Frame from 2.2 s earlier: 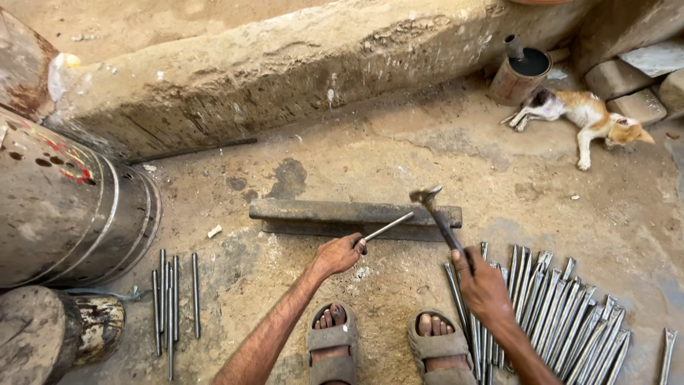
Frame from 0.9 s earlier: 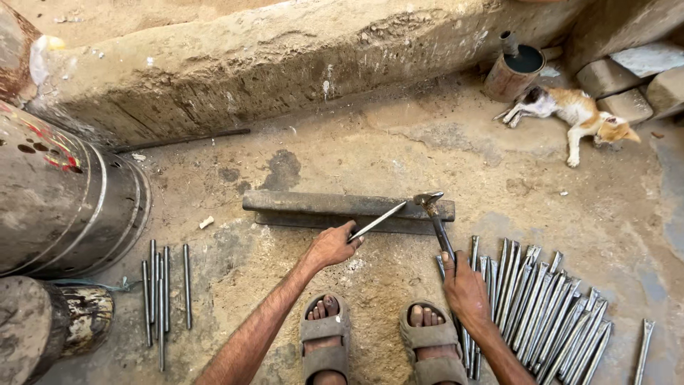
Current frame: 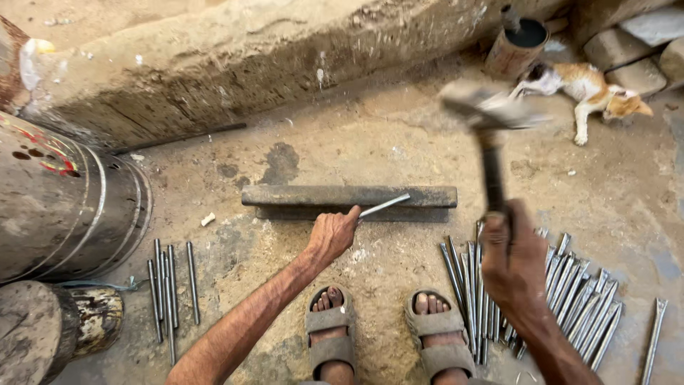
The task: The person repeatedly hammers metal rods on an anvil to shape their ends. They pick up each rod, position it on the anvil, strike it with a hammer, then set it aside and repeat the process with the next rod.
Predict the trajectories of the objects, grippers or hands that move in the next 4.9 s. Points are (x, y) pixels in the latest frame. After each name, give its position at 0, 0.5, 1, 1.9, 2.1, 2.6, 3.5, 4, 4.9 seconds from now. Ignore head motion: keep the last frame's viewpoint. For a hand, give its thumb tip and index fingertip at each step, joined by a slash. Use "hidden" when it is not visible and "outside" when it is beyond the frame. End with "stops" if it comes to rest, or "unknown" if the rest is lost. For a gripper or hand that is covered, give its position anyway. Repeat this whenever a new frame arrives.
hammer: (491, 160) (485, 155) (444, 157) (413, 204) (412, 208) (408, 206) (420, 190) (424, 184) (431, 199)
steel rod: (382, 206) (378, 199) (367, 193) (359, 196) (353, 224) (352, 217) (374, 190) (370, 191) (361, 190)
left hand: (353, 221)/(349, 219) (352, 213)/(349, 214) (341, 208)/(338, 207) (338, 210)/(336, 208) (339, 231)/(335, 234) (342, 226)/(339, 228) (353, 206)/(348, 208) (349, 205)/(344, 205) (349, 207)/(340, 203)
right hand: (490, 217)/(485, 220) (482, 209)/(479, 214) (443, 198)/(445, 203) (416, 231)/(427, 230) (415, 234)/(424, 233) (413, 224)/(419, 229) (428, 218)/(435, 223) (429, 216)/(435, 217) (428, 222)/(432, 229)

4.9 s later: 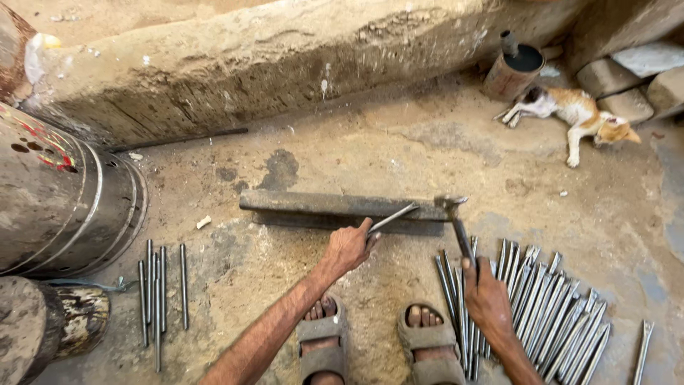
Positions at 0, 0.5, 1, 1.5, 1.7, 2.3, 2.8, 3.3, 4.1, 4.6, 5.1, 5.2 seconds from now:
hammer: (461, 231) (431, 226) (441, 223) (439, 229) (434, 229) (407, 229) (372, 261) (372, 261) (369, 264) (404, 252) (446, 257) (446, 256)
steel rod: (390, 218) (388, 219) (390, 216) (389, 218) (385, 219) (372, 227) hidden hidden hidden hidden hidden hidden
steel rod: (183, 286) (183, 286) (183, 286) (183, 286) (183, 286) (183, 286) (183, 286) (183, 286) (197, 230) (340, 225) (355, 222) (353, 224)
left hand: (375, 235)/(365, 230) (371, 230)/(363, 230) (371, 236)/(363, 236) (370, 235)/(361, 235) (367, 235)/(358, 234) (367, 258)/(374, 256) (401, 296)/(401, 296) (185, 245)/(174, 243) (195, 231)/(194, 233) (320, 232)/(335, 230) (330, 233)/(339, 242) (330, 236)/(340, 243)
right hand: (468, 262)/(469, 268) (445, 255)/(451, 260) (451, 252)/(458, 254) (446, 259)/(453, 262) (445, 258)/(449, 266) (406, 266)/(413, 264) (410, 260)/(401, 250) (427, 240)/(437, 246) (358, 283)/(377, 272) (401, 281)/(406, 278) (438, 283)/(448, 287) (451, 278)/(452, 288)

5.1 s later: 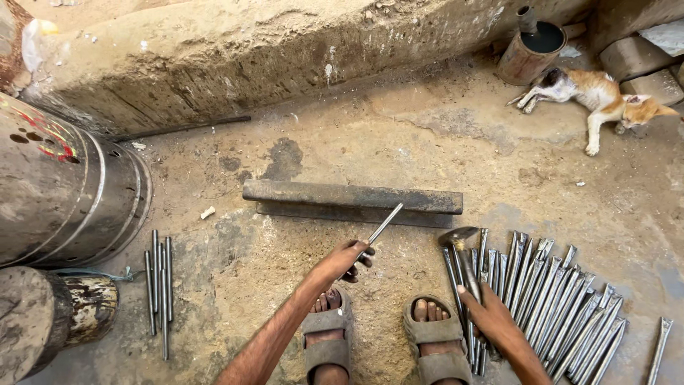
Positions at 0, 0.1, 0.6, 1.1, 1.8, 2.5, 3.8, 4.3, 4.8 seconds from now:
hammer: (467, 265) (468, 264) (446, 222) (523, 208) (447, 225) (454, 193) (441, 210) (442, 220) (426, 222)
steel rod: (379, 230) (378, 231) (386, 214) (388, 213) (382, 213) (381, 215) (380, 214) (377, 214) (375, 217)
left hand: (362, 245)/(369, 252) (362, 248)/(370, 253) (367, 226)/(361, 229) (364, 227)/(358, 231) (365, 228)/(357, 233) (359, 228)/(351, 234) (362, 222)/(347, 229) (361, 223)/(346, 230) (360, 228)/(345, 234)
right hand: (463, 293)/(471, 296) (476, 289)/(475, 297) (448, 253)/(452, 264) (489, 250)/(474, 243) (454, 255)/(455, 252) (458, 241)/(453, 254) (454, 250)/(445, 258) (446, 249)/(452, 255) (431, 246)/(436, 249)

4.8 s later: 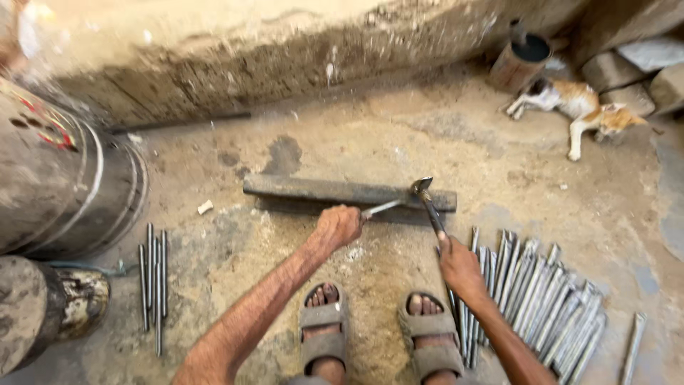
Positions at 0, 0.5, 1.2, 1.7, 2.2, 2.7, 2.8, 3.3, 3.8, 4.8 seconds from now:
hammer: (431, 212) (428, 216) (431, 221) (495, 176) (485, 179) (431, 218) (429, 219) (424, 221) (421, 222) (451, 185)
steel rod: (381, 207) (380, 208) (389, 206) (387, 207) (388, 208) (389, 213) (381, 230) (372, 271) (377, 211) (378, 207)
left hand: (369, 216)/(354, 222) (361, 213)/(351, 217) (374, 214)/(356, 222) (368, 214)/(352, 221) (361, 212)/(353, 219) (366, 222)/(359, 227) (367, 231)/(362, 239) (366, 274)/(361, 279) (365, 218)/(344, 226) (366, 214)/(347, 222)
right hand: (440, 231)/(442, 234) (438, 246)/(440, 253) (447, 253)/(445, 258) (485, 233)/(467, 242) (482, 228)/(468, 240) (442, 243)/(442, 253) (439, 245)/(438, 253) (434, 245)/(435, 254) (433, 252)/(434, 256) (463, 230)/(453, 245)

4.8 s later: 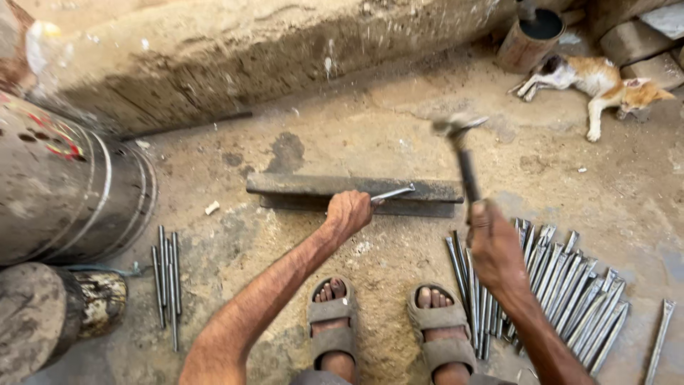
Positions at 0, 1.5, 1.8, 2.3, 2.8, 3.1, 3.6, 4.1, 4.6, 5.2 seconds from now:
hammer: (465, 166) (425, 202) (445, 210) (433, 205) (428, 208) (454, 195) (433, 211) (429, 208) (447, 214) (425, 220)
steel rod: (390, 194) (376, 219) (396, 196) (393, 197) (389, 200) (391, 199) (388, 199) (389, 200) (385, 200) (383, 203)
left hand: (379, 201)/(359, 210) (367, 235)/(374, 236) (382, 209)/(375, 206) (379, 209)/(370, 214) (378, 208)/(367, 212) (376, 213)/(365, 219) (375, 212)/(366, 216) (375, 211)/(364, 217) (374, 213)/(364, 212) (371, 213)/(358, 217)
right hand: (480, 212)/(470, 229) (435, 228)/(436, 238) (459, 238)/(463, 239) (449, 232)/(454, 232) (443, 231)/(446, 234) (458, 227)/(455, 232) (449, 229)/(449, 239) (441, 230)/(446, 244) (460, 245)/(458, 258) (440, 245)/(444, 248)

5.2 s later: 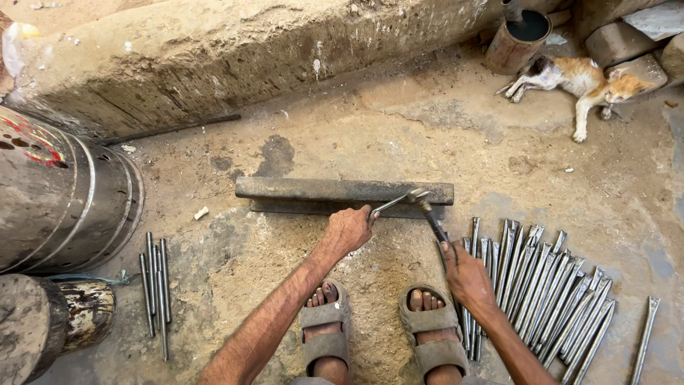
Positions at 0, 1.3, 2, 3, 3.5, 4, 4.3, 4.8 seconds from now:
hammer: (432, 220) (457, 202) (436, 212) (404, 229) (404, 230) (426, 210) (427, 205) hidden
steel rod: (389, 204) (392, 206) (392, 221) (500, 261) hidden hidden hidden hidden
left hand: (377, 214)/(364, 219) (375, 218)/(363, 223) (374, 249)/(376, 269) (491, 289)/(478, 286) (336, 244)/(337, 241) (152, 276)/(127, 274) (149, 277)/(124, 275) (120, 259)/(111, 260)
right hand: (447, 246)/(451, 248) (464, 239)/(461, 237) (440, 242)/(448, 243) (390, 261)/(408, 250) (391, 263)/(406, 260) (424, 236)/(441, 233) (423, 226)/(442, 224) unknown

